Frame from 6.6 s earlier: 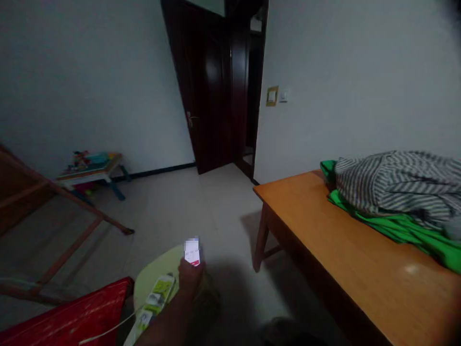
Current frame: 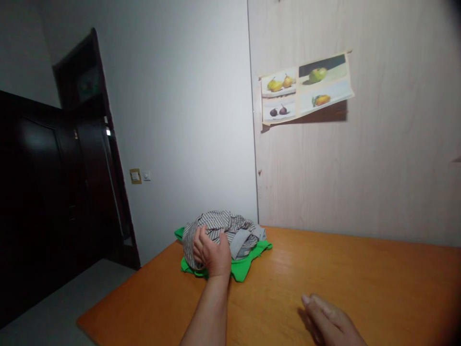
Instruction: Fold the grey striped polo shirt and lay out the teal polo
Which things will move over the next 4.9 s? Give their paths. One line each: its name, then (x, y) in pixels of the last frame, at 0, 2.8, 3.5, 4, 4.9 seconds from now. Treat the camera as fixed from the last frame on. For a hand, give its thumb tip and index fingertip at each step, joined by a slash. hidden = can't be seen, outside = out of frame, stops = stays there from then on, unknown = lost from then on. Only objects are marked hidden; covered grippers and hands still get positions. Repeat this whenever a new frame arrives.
grey striped polo shirt: (222, 236) (306, 297) outside (332, 339) outside
left hand: (218, 233)/(204, 227) (273, 239)/(268, 248) unknown

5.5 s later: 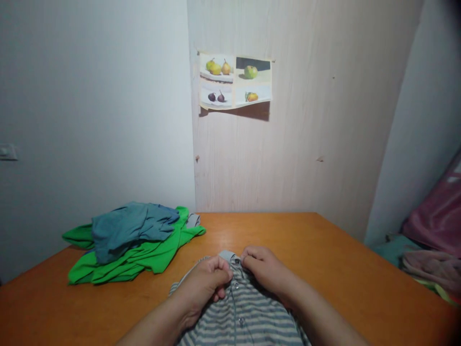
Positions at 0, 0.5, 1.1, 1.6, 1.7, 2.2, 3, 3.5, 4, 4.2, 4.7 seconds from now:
grey striped polo shirt: (241, 312) (236, 309) (231, 318) (232, 321) (232, 322) (232, 323) (231, 321) (231, 320) stops
left hand: (233, 277)/(229, 278) (235, 274)/(231, 274) (240, 283)/(235, 277) (235, 283)/(234, 275) (234, 283)/(235, 272) (234, 279)/(233, 273) (234, 274)/(233, 277) (234, 282)/(233, 282) (238, 280)/(234, 281) (239, 279)/(235, 282) (235, 266)/(235, 271)
right hand: (245, 262)/(247, 271) (245, 264)/(248, 277) (247, 263)/(250, 277) (246, 263)/(247, 276) (246, 263)/(247, 275) (241, 268)/(244, 280) (240, 269)/(245, 278) (240, 272)/(246, 280) (242, 279)/(246, 282) (241, 278)/(246, 281) (251, 254)/(254, 263)

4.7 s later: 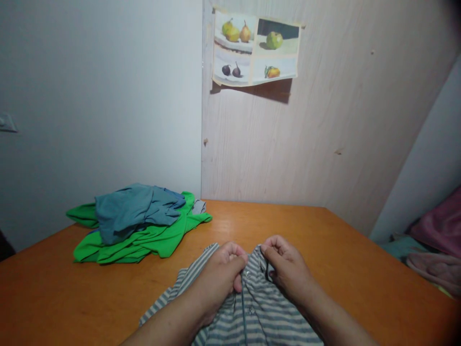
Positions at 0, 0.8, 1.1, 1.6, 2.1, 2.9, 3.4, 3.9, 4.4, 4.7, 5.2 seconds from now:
left hand: (247, 257)/(247, 262) (254, 276)/(250, 275) (250, 275)/(245, 273) (250, 273)/(245, 269) (249, 271)/(245, 270) (249, 269)/(248, 275) (250, 268)/(247, 272) (250, 271)/(251, 264) (249, 282)/(254, 265) (251, 263)/(249, 265) (251, 275)/(249, 278)
right hand: (263, 245)/(265, 254) (267, 242)/(269, 238) (257, 266)/(259, 273) (253, 270)/(258, 274) (252, 270)/(258, 275) (256, 271)/(259, 276) (255, 270)/(258, 274) (252, 265)/(252, 274) (254, 270)/(254, 279) (265, 245)/(266, 260) (264, 243)/(261, 249)

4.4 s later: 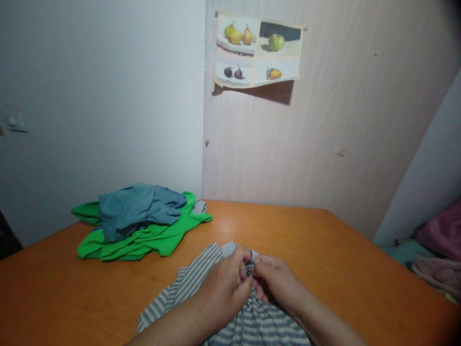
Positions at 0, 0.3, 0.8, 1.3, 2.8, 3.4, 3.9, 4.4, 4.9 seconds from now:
grey striped polo shirt: (243, 316) (245, 308) (247, 305) (241, 306) (240, 309) (243, 310) (240, 309) (240, 306) (241, 305)
left hand: (247, 282)/(252, 266) (249, 263)/(247, 266) (249, 276)/(247, 279) (246, 269)/(242, 272) (247, 269)/(244, 271) (246, 270)/(246, 277) (247, 274)/(250, 269) (247, 270)/(247, 259) (238, 263)/(238, 253)
right hand: (252, 271)/(252, 279) (264, 246)/(265, 261) (263, 244)/(259, 250) (253, 273)/(256, 279) (252, 274)/(257, 277) (252, 273)/(256, 277) (250, 264)/(251, 276) (253, 260)/(255, 272) (265, 254)/(265, 262)

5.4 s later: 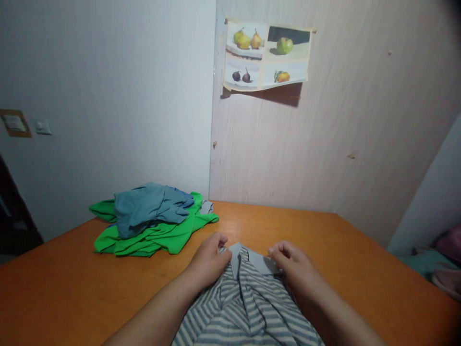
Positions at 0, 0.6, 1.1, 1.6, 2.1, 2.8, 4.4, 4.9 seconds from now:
grey striped polo shirt: (245, 304) (244, 302) (244, 296) (249, 293) (252, 299) (257, 286) (249, 263) (249, 263)
left hand: (230, 254)/(229, 246) (221, 245)/(221, 251) (207, 223)/(206, 225) (186, 214)/(183, 215) (212, 225)/(208, 226) (246, 344)/(232, 303) (203, 224)/(196, 212) (186, 225)/(175, 209)
right hand: (270, 249)/(273, 258) (275, 277)/(274, 248) (288, 245)/(289, 246) unknown

